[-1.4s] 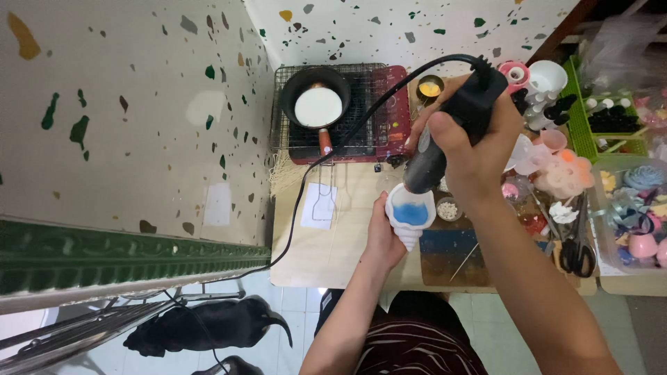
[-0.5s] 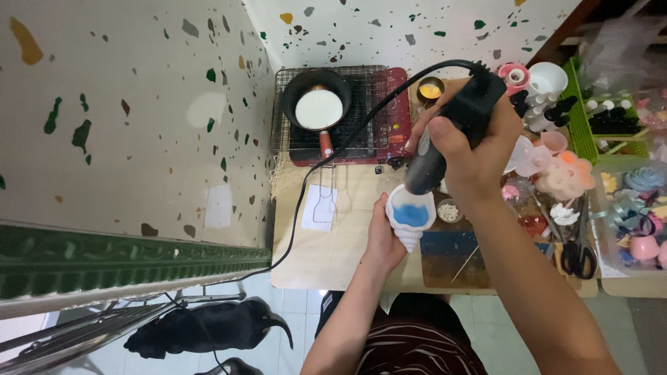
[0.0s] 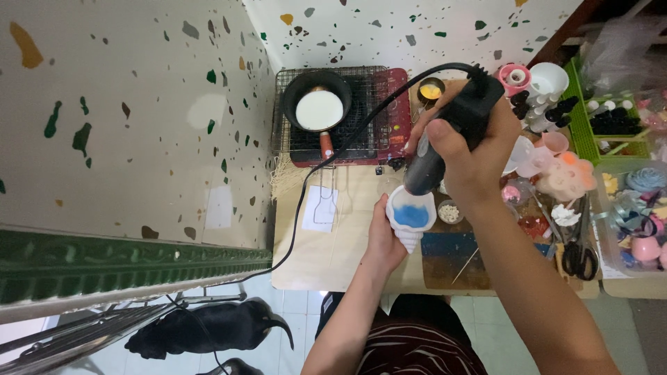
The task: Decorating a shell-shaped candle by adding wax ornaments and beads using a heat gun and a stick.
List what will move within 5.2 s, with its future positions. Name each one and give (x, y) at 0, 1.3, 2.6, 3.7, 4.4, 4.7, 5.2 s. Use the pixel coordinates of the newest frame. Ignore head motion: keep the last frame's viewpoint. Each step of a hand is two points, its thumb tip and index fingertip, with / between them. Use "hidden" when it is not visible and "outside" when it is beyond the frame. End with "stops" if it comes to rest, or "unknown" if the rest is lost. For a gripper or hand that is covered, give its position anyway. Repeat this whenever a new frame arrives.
white shell-shaped candle with blue wax: (411, 217) (411, 216) (379, 262) (366, 252) (377, 245) (402, 229) (438, 221)
black corded heat gun: (453, 131) (452, 134) (423, 166) (369, 221) (380, 218) (397, 204) (397, 204)
left hand: (385, 196)/(413, 190) (385, 195)/(413, 193) (351, 232)/(394, 226) (337, 233)/(366, 222) (355, 222)/(386, 211) (380, 206)/(415, 199) (415, 196)/(454, 193)
right hand: (432, 121)/(443, 104) (434, 130)/(442, 104) (408, 147)/(416, 138) (346, 226)/(356, 205) (349, 226)/(358, 205) (459, 210)/(461, 202) (459, 211)/(460, 203)

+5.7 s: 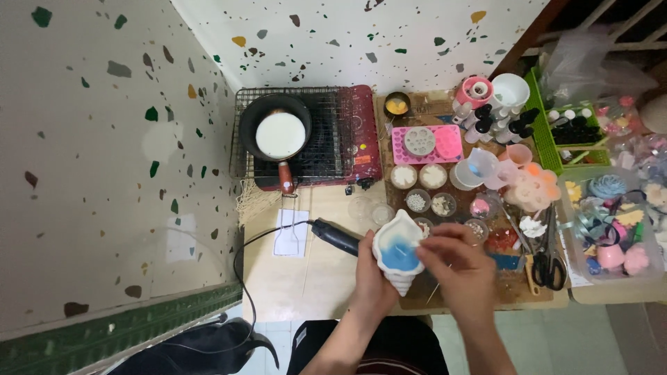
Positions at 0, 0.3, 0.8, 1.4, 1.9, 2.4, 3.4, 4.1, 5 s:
white shell-shaped candle with blue wax: (400, 251) (399, 253) (400, 254) (377, 246) (388, 249) (400, 251) (407, 249) (408, 249) (416, 253)
left hand: (371, 231)/(407, 221) (370, 234)/(397, 224) (371, 233)/(399, 224) (350, 228)/(385, 213) (362, 228)/(396, 215) (372, 229)/(408, 223) (376, 228)/(414, 219) (377, 233)/(406, 220) (382, 237)/(413, 226)
right hand: (420, 253)/(423, 242) (410, 248)/(415, 238) (411, 246)/(419, 234) (492, 240)/(492, 237) (468, 233)/(470, 224) (461, 232)/(466, 225) (446, 268)/(446, 266) (406, 266)/(414, 259) (421, 290)/(411, 272)

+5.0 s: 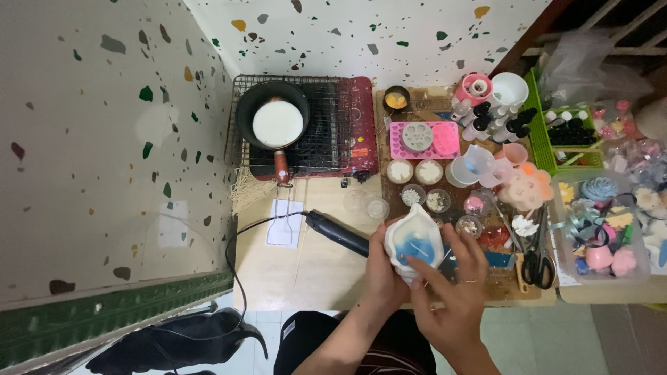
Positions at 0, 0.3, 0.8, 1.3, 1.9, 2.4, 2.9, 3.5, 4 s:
white shell-shaped candle with blue wax: (414, 243) (415, 242) (382, 236) (391, 239) (404, 242) (405, 249) (402, 255) (405, 256) (376, 243)
tiny brown shell ornament: hidden hidden (370, 244) (378, 249) (390, 251) (393, 256) (389, 262) (394, 262) (362, 250)
round white wax shell ornament: hidden hidden hidden hidden (451, 213) (427, 260) (415, 265) (418, 267) (388, 252)
left hand: (380, 226)/(412, 216) (382, 226)/(414, 215) (356, 219)/(391, 203) (363, 220)/(397, 204) (373, 221)/(408, 212) (375, 227)/(408, 222) (373, 231)/(403, 226) (374, 232)/(402, 225) (348, 223)/(386, 210)
right hand: (419, 278)/(410, 259) (417, 280)/(406, 257) (502, 226)/(508, 218) (432, 201)/(432, 192) (456, 214)/(455, 210) (429, 270)/(444, 262) (431, 282)/(447, 278) (444, 303)/(447, 302) (421, 233)/(422, 221)

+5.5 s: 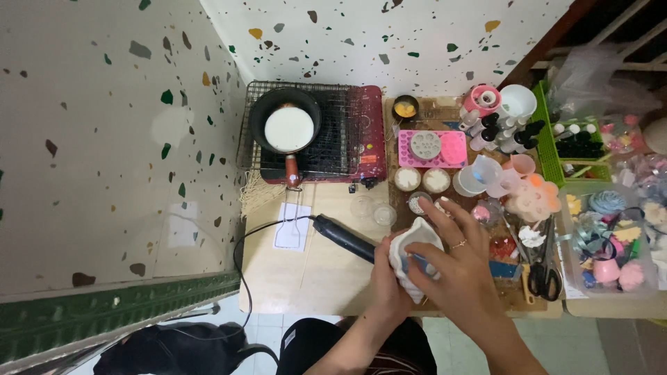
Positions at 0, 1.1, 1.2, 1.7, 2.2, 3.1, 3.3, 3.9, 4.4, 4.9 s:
white shell-shaped candle with blue wax: (413, 256) (413, 262) (414, 262) (377, 242) (376, 252) (391, 247) (395, 249) (405, 259) (407, 260) (403, 255)
tiny brown shell ornament: hidden hidden hidden hidden (363, 261) (379, 252) (385, 257) (393, 264) stops
round white wax shell ornament: hidden hidden hidden (388, 249) (388, 263) (405, 255) (408, 258) (418, 267) stops
left hand: (383, 240)/(412, 231) (385, 241)/(413, 233) (385, 242)/(412, 233) (350, 224)/(385, 214) (350, 230)/(388, 219) (362, 229)/(391, 222) (367, 230)/(396, 221) (374, 236)/(403, 231) stops
right hand: (411, 264)/(413, 252) (408, 271)/(412, 262) (409, 271)/(413, 262) (498, 245)/(508, 220) (416, 210)/(420, 205) (425, 247)/(420, 233) (405, 260)/(400, 239) (417, 233)/(415, 209) (443, 219)/(442, 199) (418, 277)/(423, 250)

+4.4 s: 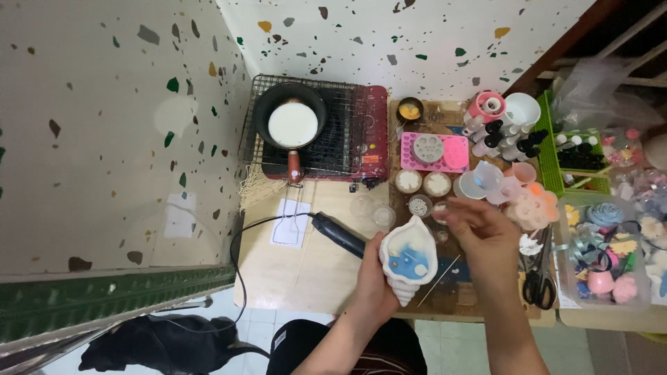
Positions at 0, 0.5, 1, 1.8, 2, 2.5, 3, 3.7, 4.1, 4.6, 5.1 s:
white shell-shaped candle with blue wax: (409, 259) (405, 254) (405, 254) (368, 248) (302, 237) (263, 282) (243, 327) (380, 227) (378, 215) (387, 224) (379, 217)
black corded heat gun: (346, 239) (346, 239) (346, 239) (346, 239) (346, 239) (308, 252) (87, 352) (383, 209) (420, 208) (407, 185) (436, 197)
tiny brown shell ornament: (395, 264) (392, 260) (391, 262) (310, 252) (290, 249) (250, 294) hidden hidden hidden hidden hidden
round white wax shell ornament: (420, 270) (419, 268) (418, 266) (380, 257) (315, 244) (276, 287) hidden hidden hidden (397, 227) (391, 223)
left hand: (380, 235)/(409, 232) (377, 231)/(409, 227) (376, 231)/(408, 224) (340, 227)/(375, 220) (277, 223)/(308, 202) (233, 268)/(265, 243) (214, 296)/(261, 285) (362, 202)/(387, 199) (359, 193)/(386, 199) (365, 197)/(394, 201) (362, 193)/(386, 201)
right hand: (448, 220)/(447, 199) (420, 276)/(427, 250) (412, 290)/(424, 263) (453, 254)/(463, 241) (384, 248)/(387, 241) (332, 260)/(333, 223) (337, 238)/(341, 207) (357, 230)/(392, 156) (406, 236)/(438, 159) (388, 216)/(424, 142) (416, 220)/(460, 149)

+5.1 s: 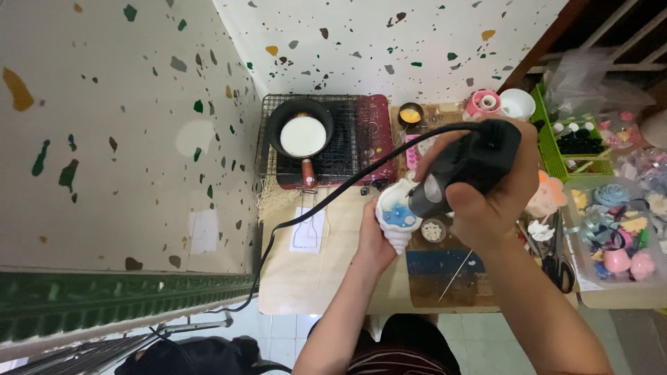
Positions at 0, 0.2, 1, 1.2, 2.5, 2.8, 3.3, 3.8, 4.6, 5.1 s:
black corded heat gun: (466, 168) (464, 172) (442, 167) (444, 163) (434, 132) (429, 138) (430, 141) stops
right hand: (448, 193)/(477, 134) (448, 202)/(475, 135) (425, 197)/(453, 134) (427, 193)/(456, 126) (425, 122)/(440, 103) (419, 132)/(435, 110) (417, 133)/(434, 114) (425, 132)/(439, 110) stops

